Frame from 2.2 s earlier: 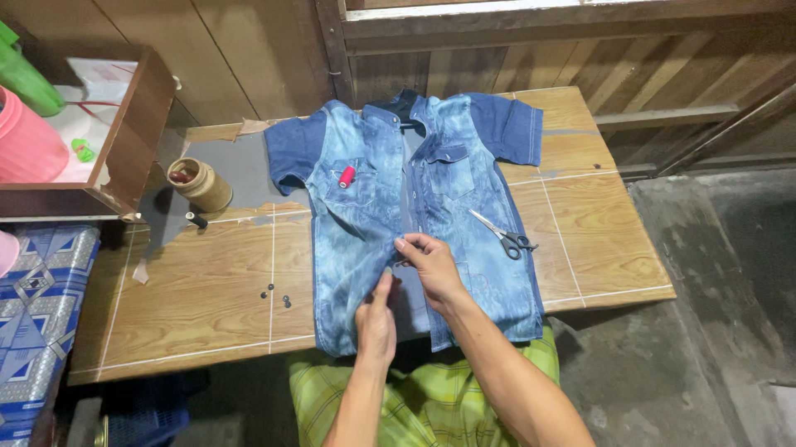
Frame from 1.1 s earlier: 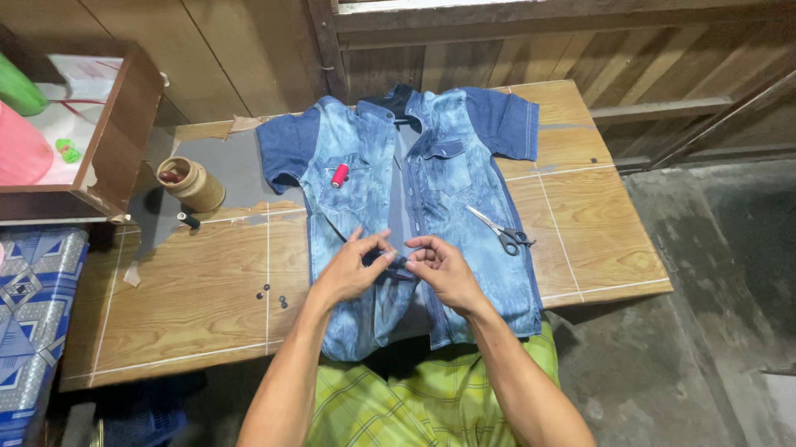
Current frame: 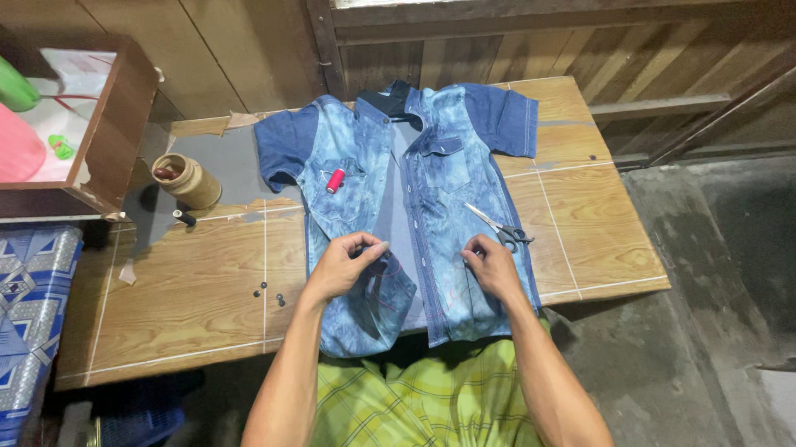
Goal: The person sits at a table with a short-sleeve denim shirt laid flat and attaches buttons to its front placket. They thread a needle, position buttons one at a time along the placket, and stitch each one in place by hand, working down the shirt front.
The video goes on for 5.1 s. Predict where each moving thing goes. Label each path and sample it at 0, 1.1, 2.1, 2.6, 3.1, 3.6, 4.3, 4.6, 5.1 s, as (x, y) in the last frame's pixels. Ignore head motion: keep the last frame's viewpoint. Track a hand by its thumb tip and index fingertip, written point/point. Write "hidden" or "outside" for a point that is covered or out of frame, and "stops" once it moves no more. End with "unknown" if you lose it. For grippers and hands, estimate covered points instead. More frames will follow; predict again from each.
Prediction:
small black button: hidden hidden hidden (382, 262) (381, 272) (380, 281) (382, 261) (381, 257) (375, 248)
sewing needle with red thread: (464, 252) hidden hidden hidden (441, 231) (546, 185) (470, 212) (436, 224) (378, 245)
left hand: (382, 248)/(385, 251) (371, 240)/(373, 239) (387, 257)/(387, 260) (376, 261)/(386, 265) (417, 282)/(395, 284) (395, 270)/(392, 273) (367, 270)/(368, 261) (354, 276)/(357, 268) (373, 264)/(365, 244)
right hand: (462, 252)/(467, 248) (783, 95)/(767, 96) (390, 277)/(385, 268) (393, 269)/(388, 249) (438, 231)/(435, 230) (552, 184)/(547, 185) (384, 268)/(383, 249) (385, 258)/(379, 252) (382, 253)/(382, 245)

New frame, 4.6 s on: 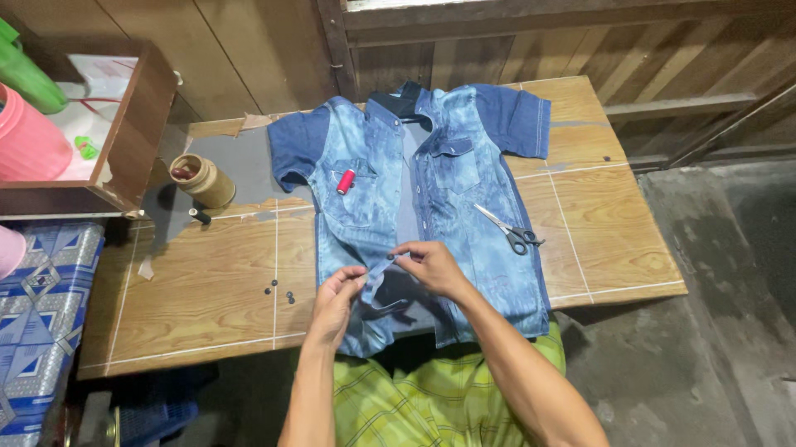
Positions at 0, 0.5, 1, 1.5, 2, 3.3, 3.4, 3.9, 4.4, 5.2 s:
sewing needle with red thread: (445, 225) (387, 245) (385, 242) (382, 264) (412, 254) (421, 249) (424, 245) (428, 254) (427, 258) (401, 270)
left hand: (363, 276)/(366, 267) (381, 264)/(374, 244) (383, 260)/(377, 246) (380, 262)/(370, 245) (374, 262)/(384, 253) (395, 266)/(393, 256) (391, 265)/(393, 253) (387, 261)/(391, 252) (388, 265)/(388, 259) (387, 270)/(386, 256)
right hand: (394, 258)/(388, 252) (391, 253)/(391, 246) (391, 246)/(391, 240) (391, 267)/(395, 258) (418, 255)/(420, 264) (427, 247)/(429, 257) (430, 246)/(432, 255) (433, 256)/(434, 266) (433, 255)/(432, 261) (410, 268)/(410, 265)

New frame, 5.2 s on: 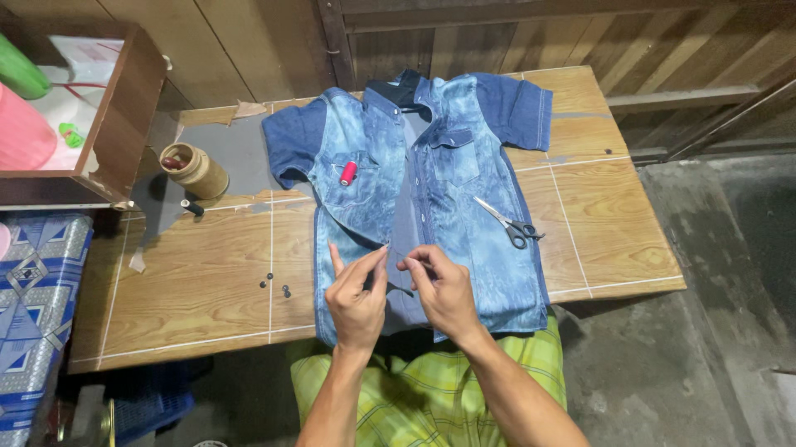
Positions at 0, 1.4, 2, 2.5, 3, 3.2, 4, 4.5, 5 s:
sewing needle with red thread: (399, 263) (394, 263) (386, 242) (394, 233) (400, 252) (400, 252) (389, 250) stops
right hand: (408, 262)/(408, 259) (403, 260)/(404, 255) (395, 238)/(393, 238) (398, 224)/(396, 225) (408, 257)/(409, 251) (408, 257)/(409, 251) (399, 254)/(400, 249) stops

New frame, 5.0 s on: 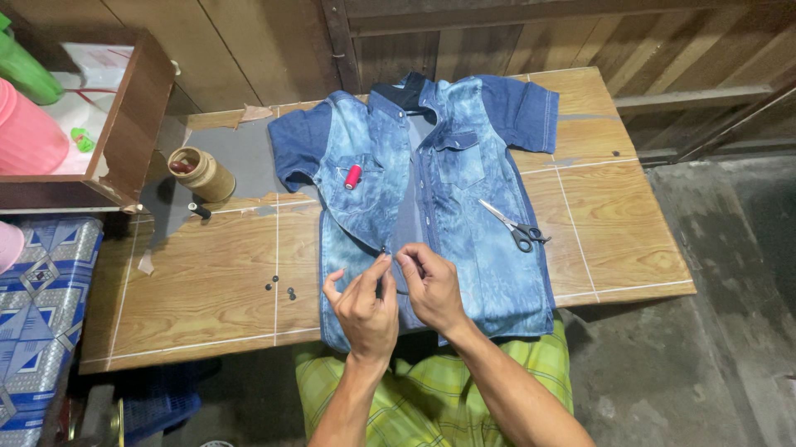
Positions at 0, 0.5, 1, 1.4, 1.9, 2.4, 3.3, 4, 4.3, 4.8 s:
small black button: (384, 251) (389, 250) (390, 246) (394, 245) (394, 244) (393, 243) (399, 246) stops
sewing needle with red thread: (394, 255) (397, 255) (402, 253) (402, 251) (403, 250) (397, 251) (395, 260) (398, 250) (400, 245) (403, 237)
left hand: (389, 271)/(387, 262) (395, 272)/(394, 262) (390, 260)/(384, 238) (390, 258)/(387, 241) (390, 260)/(388, 243) (388, 257)/(386, 243) (402, 274)/(400, 249) (392, 262)/(393, 248) (393, 261)/(386, 246) (394, 258)/(386, 245)
right hand: (401, 257)/(401, 255) (403, 257)/(403, 255) (406, 255)/(406, 255) (407, 255)/(406, 255) (406, 254)/(406, 254) (402, 256)/(401, 254) (406, 258)/(407, 254) (397, 249)/(400, 244) (397, 248)/(399, 246) (408, 235)/(407, 232)

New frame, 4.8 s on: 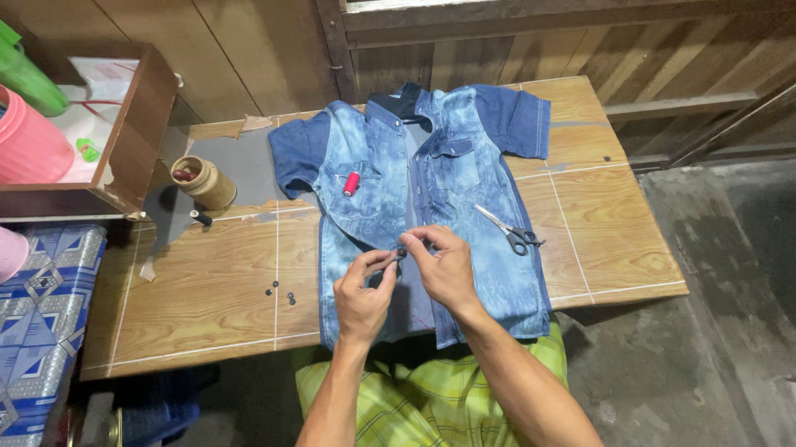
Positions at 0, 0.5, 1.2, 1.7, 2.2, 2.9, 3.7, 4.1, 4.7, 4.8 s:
sewing needle with red thread: (400, 242) (402, 240) (429, 195) (628, 101) hidden hidden (405, 251) (436, 212) (465, 190) (472, 189)
left hand: (392, 263)/(384, 250) (397, 267)/(397, 250) (394, 274)/(398, 259) (386, 271)/(390, 252) (383, 272)/(389, 254) (390, 265)/(394, 250) (384, 266)/(392, 253) (385, 271)/(393, 259) stops
right hand: (405, 240)/(405, 237) (407, 237)/(407, 236) (465, 179)/(457, 184) (652, 88)/(638, 104) (760, 89)/(755, 87) (524, 229)/(525, 202) (413, 247)/(406, 252) (444, 211)/(436, 215) (479, 186)/(471, 191) (482, 186)/(474, 191)

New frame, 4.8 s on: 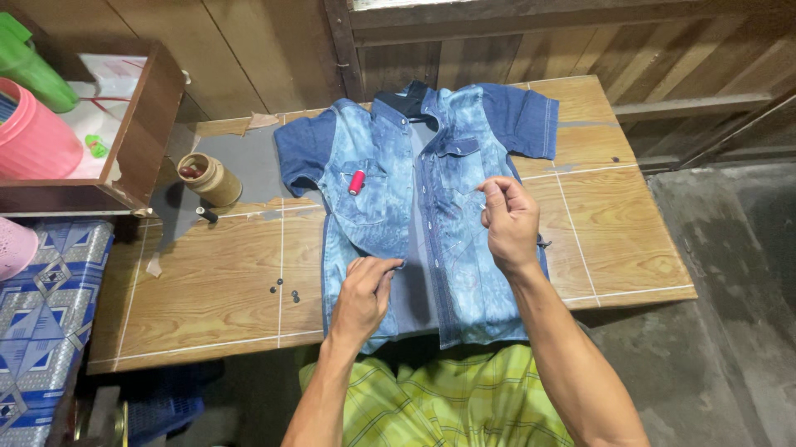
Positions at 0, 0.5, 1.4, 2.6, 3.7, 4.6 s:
small black button: (403, 263) (417, 245) hidden (400, 255) (400, 254) hidden
sewing needle with red thread: (478, 189) (455, 200) (467, 240) (397, 250) (412, 257) (413, 246)
left hand: (392, 273)/(399, 261) (400, 281)/(388, 271) (393, 249)/(394, 250) (389, 258)/(395, 252) (384, 253)/(394, 255) (410, 253)/(402, 240)
right hand: (487, 185)/(480, 191) (467, 199)/(460, 202) (475, 239)/(471, 239) (404, 263)/(400, 246) (422, 259)/(421, 253) (422, 245)/(420, 243)

